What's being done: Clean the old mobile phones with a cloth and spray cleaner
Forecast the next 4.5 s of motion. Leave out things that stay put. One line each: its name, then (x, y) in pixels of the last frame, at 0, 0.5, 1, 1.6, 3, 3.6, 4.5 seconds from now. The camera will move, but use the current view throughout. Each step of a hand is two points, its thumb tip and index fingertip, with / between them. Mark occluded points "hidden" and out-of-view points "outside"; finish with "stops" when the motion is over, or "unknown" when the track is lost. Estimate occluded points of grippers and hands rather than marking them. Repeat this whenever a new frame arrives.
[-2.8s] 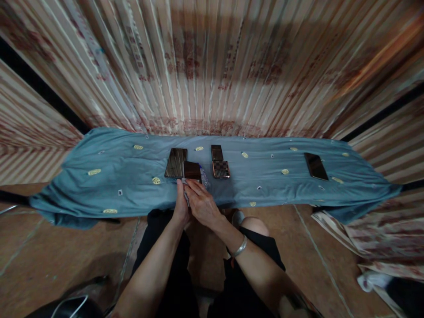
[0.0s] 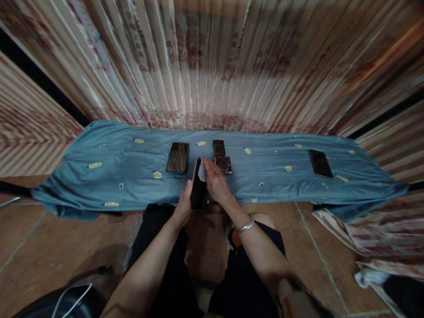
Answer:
lavender-white smartphone: (197, 184) (198, 182) (194, 179) (193, 179) (192, 175) (192, 176) (201, 184)
small light gray cleaning cloth: (202, 170) (202, 172) (199, 180) (198, 182) (187, 193) (187, 192) (202, 173)
left hand: (192, 180)/(204, 181) (188, 175)/(201, 170) (184, 173)/(198, 170) (183, 173)/(195, 169) (178, 169)/(196, 173) (178, 171)/(194, 174) (194, 175)/(203, 172)
right hand: (209, 175)/(202, 158) (207, 175)/(204, 161) (205, 183)/(199, 169) (205, 185)/(198, 172) (193, 197)/(184, 187) (191, 198)/(183, 186) (205, 175)/(202, 162)

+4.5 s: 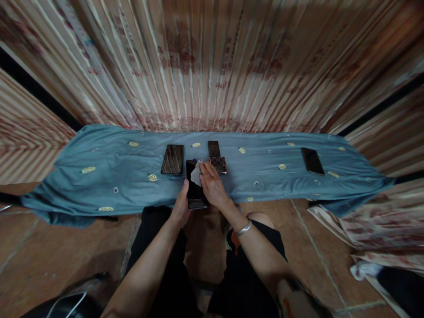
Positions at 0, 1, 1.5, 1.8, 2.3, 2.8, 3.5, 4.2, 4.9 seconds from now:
lavender-white smartphone: (196, 185) (198, 185) (202, 181) (208, 177) (213, 167) (201, 172) (204, 177) stops
small light gray cleaning cloth: (197, 174) (200, 172) (207, 170) (211, 168) (217, 163) (202, 162) (203, 162) (207, 165) (207, 167)
left hand: (189, 177)/(198, 173) (187, 176)/(198, 174) (199, 178)/(192, 175) (215, 185)/(203, 172) (223, 179)/(212, 163) (200, 168)/(206, 167) (207, 174)/(207, 183) (201, 170)/(209, 173) (203, 172)/(208, 174)
right hand: (200, 176)/(197, 163) (203, 173)/(202, 162) (207, 167)/(204, 164) unknown

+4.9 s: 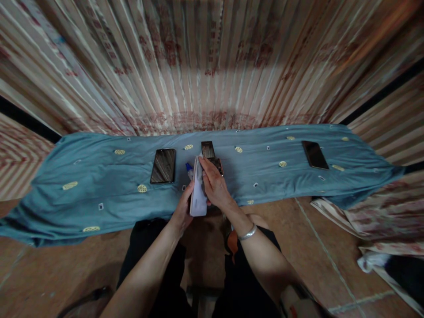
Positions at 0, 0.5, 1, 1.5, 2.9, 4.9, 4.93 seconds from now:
lavender-white smartphone: (198, 187) (194, 185) (193, 186) (192, 185) (187, 182) (182, 178) (182, 178)
small light gray cleaning cloth: (201, 173) (200, 173) (199, 174) (198, 176) (193, 177) (177, 196) (177, 196)
left hand: (196, 180)/(202, 181) (187, 178)/(196, 178) (185, 179)/(195, 180) (182, 177)/(193, 172) (178, 175)/(189, 170) (169, 172)/(182, 171) (169, 172)/(182, 171)
right hand: (204, 174)/(197, 157) (203, 173)/(198, 161) (201, 176)/(197, 162) (201, 177)/(195, 164) (197, 186)/(191, 170) (181, 209)/(167, 197) (181, 208)/(167, 197)

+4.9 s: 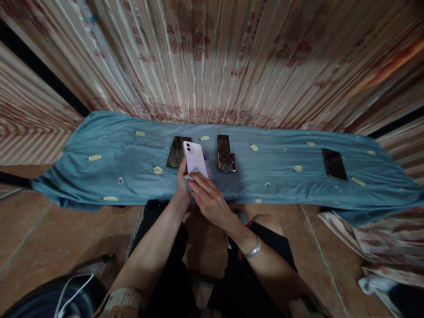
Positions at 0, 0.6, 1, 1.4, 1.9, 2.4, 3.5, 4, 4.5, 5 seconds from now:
lavender-white smartphone: (196, 165) (190, 165) (190, 165) (195, 166) (193, 167) (202, 171) (212, 180) (212, 182) stops
small light gray cleaning cloth: (191, 180) (198, 178) (202, 179) (204, 176) (203, 173) (209, 168) (211, 156) (208, 159) (208, 159) (215, 158)
left hand: (185, 158)/(197, 158) (178, 158)/(193, 153) (178, 157)/(194, 153) (184, 159)/(196, 155) (183, 160)/(196, 155) (192, 164)/(204, 161) (207, 171)/(214, 172) (209, 171)/(215, 175) stops
right hand: (193, 193)/(182, 180) (201, 187)/(194, 176) (203, 186)/(198, 174) (205, 181)/(201, 171) (207, 180)/(200, 170) (213, 174)/(208, 162) (217, 165)/(209, 151) (212, 169)/(202, 160) (212, 170)/(203, 161) (220, 166)/(211, 152)

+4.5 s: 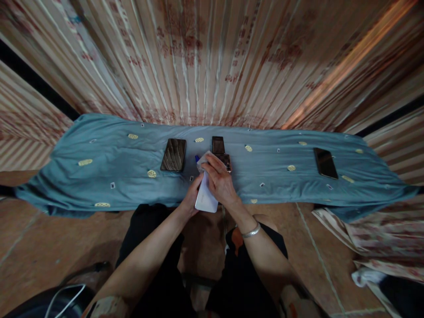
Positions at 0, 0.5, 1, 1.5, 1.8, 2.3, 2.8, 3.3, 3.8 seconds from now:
lavender-white smartphone: (207, 185) (209, 186) (205, 181) (201, 174) (195, 171) (185, 168) (189, 169) (190, 165) (184, 161)
small light gray cleaning cloth: (203, 162) (210, 161) (215, 158) (208, 162) (203, 166) (195, 178) (198, 183) (185, 181) (180, 177)
left hand: (205, 174)/(210, 178) (206, 175)/(212, 179) (199, 172)/(208, 174) (191, 166)/(201, 163) (185, 164)/(196, 160) (173, 157)/(192, 154) (178, 159)/(196, 156) (178, 156)/(195, 155) (173, 155)/(189, 152)
right hand: (207, 172)/(198, 164) (215, 168)/(205, 154) (217, 168)/(212, 154) (211, 171)/(207, 158) (206, 175)/(200, 161) (203, 190)/(193, 176) (203, 190)/(195, 183) (188, 189)/(179, 183) (184, 185)/(175, 180)

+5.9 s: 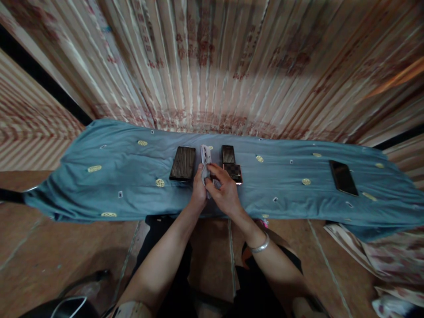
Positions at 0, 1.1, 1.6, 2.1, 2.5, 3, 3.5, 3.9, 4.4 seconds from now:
small light gray cleaning cloth: (209, 175) (205, 176) (209, 173) (205, 172) (214, 171) (202, 184) (204, 182) (200, 188) (203, 184)
right hand: (206, 180)/(203, 166) (211, 185)/(201, 168) (216, 180)/(205, 166) (213, 181)/(203, 168) (220, 179)/(211, 167) (208, 191)/(197, 179) (209, 191)/(198, 180) (208, 194)/(196, 183) (208, 196)/(198, 186)

